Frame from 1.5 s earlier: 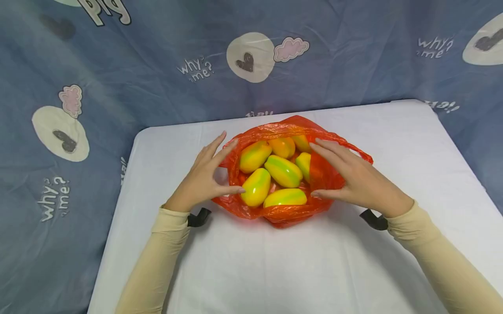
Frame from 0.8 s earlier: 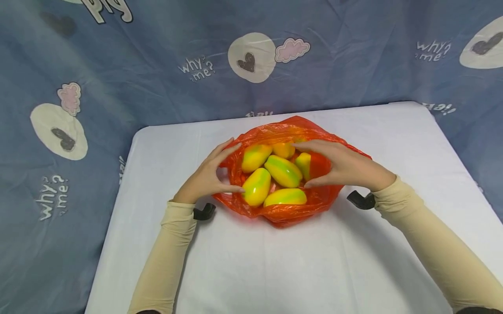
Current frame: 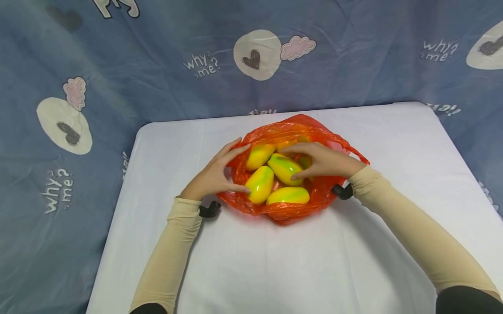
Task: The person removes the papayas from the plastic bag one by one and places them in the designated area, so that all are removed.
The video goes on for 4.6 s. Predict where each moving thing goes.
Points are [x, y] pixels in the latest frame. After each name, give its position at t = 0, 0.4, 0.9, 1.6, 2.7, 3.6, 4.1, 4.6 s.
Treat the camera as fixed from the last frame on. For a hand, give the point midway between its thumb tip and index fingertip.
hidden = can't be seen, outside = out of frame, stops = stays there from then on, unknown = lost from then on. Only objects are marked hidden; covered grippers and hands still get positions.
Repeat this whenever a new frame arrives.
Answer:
yellow papaya with green stripe: [285, 169] [285, 171] [286, 170] [286, 166] [302, 153] [338, 143] [353, 142] [362, 142]
right hand: [276, 167] [275, 172] [276, 173] [275, 168] [294, 156] [335, 146] [349, 144] [358, 144]

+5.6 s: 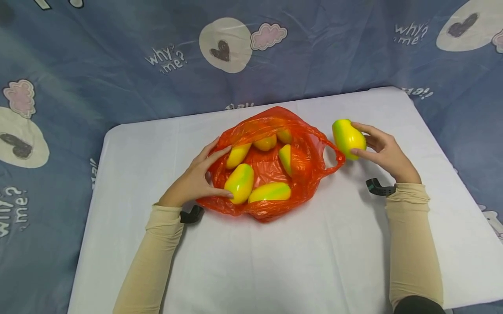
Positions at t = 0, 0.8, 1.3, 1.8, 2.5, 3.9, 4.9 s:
yellow papaya with green stripe: [349, 140] [344, 145] [343, 146] [342, 146] [341, 146] [335, 148] [335, 148]
right hand: [343, 138] [337, 144] [335, 144] [335, 145] [334, 145] [335, 146] [350, 131]

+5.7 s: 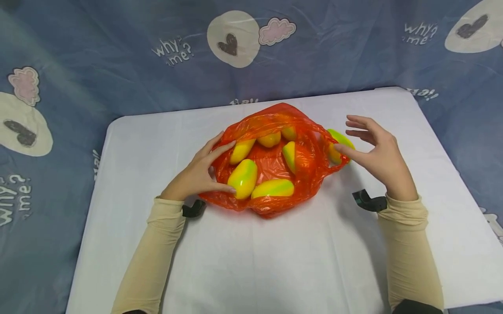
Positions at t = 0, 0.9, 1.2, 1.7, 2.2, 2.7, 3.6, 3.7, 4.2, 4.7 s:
yellow papaya: [243, 179] [243, 179] [243, 179] [243, 179] [243, 179] [240, 180] [244, 178] [244, 178] [246, 174] [249, 163]
right hand: [332, 132] [275, 145] [260, 154] [242, 165] [232, 175] [225, 176] [230, 178] [229, 178] [233, 175] [241, 163]

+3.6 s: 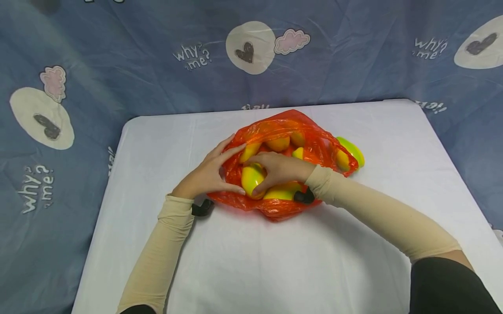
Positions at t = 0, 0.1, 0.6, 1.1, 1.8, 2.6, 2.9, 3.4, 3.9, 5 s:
yellow papaya: [253, 181] [254, 180] [255, 177] [260, 165] [275, 155] [304, 149] [316, 144] [334, 140] [356, 135] [380, 148]
right hand: [241, 179] [240, 179] [244, 176] [253, 165] [270, 155] [301, 151] [314, 147] [333, 143] [353, 138] [375, 146]

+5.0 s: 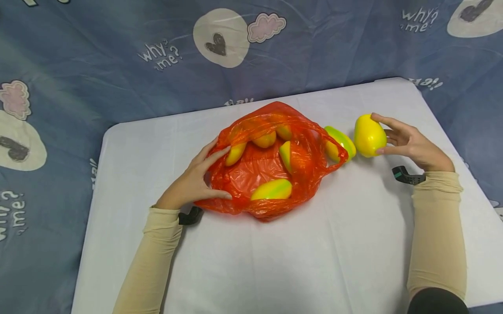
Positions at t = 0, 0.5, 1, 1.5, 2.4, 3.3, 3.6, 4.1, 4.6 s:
right hand: [365, 134] [356, 140] [356, 140] [356, 140] [371, 129] [347, 128] [319, 134] [267, 156] [256, 169]

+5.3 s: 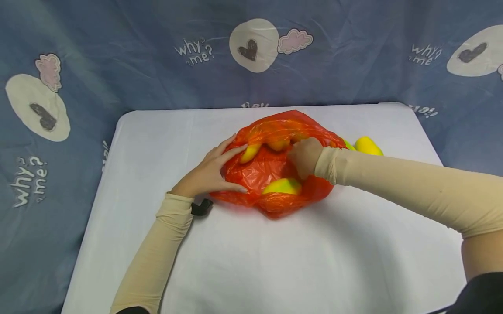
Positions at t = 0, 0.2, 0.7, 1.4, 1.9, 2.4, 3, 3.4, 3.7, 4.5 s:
yellow papaya with green edge: hidden hidden [299, 170] [292, 165] [294, 159] [297, 152] [304, 149] [307, 149] [326, 144] [386, 132]
right hand: [293, 169] [297, 171] [293, 167] [278, 169] [281, 160] [286, 153] [295, 152] [298, 152] [320, 145] [377, 134]

